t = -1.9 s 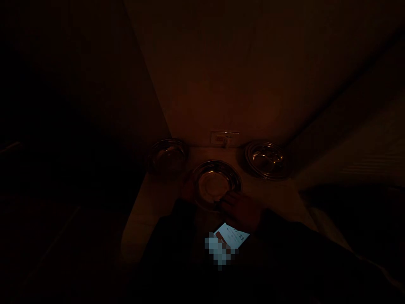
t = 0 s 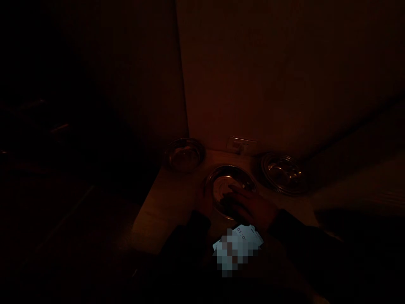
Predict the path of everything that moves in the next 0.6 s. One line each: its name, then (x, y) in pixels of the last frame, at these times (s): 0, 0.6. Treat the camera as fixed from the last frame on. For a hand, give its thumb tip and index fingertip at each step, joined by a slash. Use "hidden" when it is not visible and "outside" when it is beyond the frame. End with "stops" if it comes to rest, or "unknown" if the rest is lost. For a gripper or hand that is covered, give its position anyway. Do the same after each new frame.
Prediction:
right hand: (234, 205)/(225, 195) (243, 219)/(229, 196)

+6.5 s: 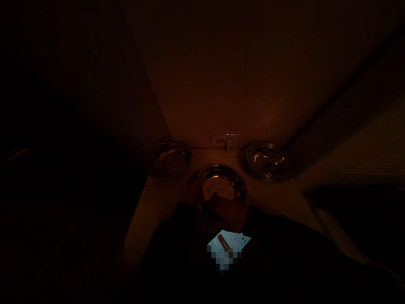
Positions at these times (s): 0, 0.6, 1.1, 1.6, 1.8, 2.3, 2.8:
dark wiping cloth: (211, 209) (220, 209) (213, 211) (211, 211) (223, 209) (207, 203) (224, 196)
right hand: (210, 223)/(203, 209) (225, 228)/(215, 214) (218, 227)/(208, 215) (214, 225)/(207, 217) (227, 224)/(216, 215) (207, 204)/(201, 201) (227, 193)/(221, 193)

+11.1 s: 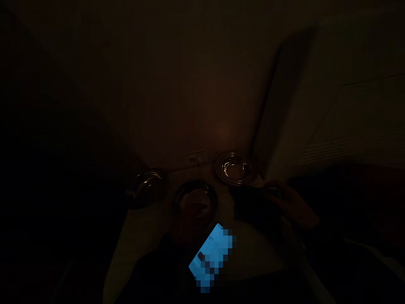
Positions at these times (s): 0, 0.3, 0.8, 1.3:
round stainless steel plate: (194, 203) (192, 203) (182, 194) (167, 189)
dark wiping cloth: (256, 209) (246, 210) (235, 203) hidden
left hand: (209, 211)/(208, 205) (213, 225)/(212, 223) (201, 207)/(206, 198) (179, 188)/(184, 185)
right hand: (261, 192)/(262, 190) (247, 188)/(245, 184) (235, 186)/(232, 183) unknown

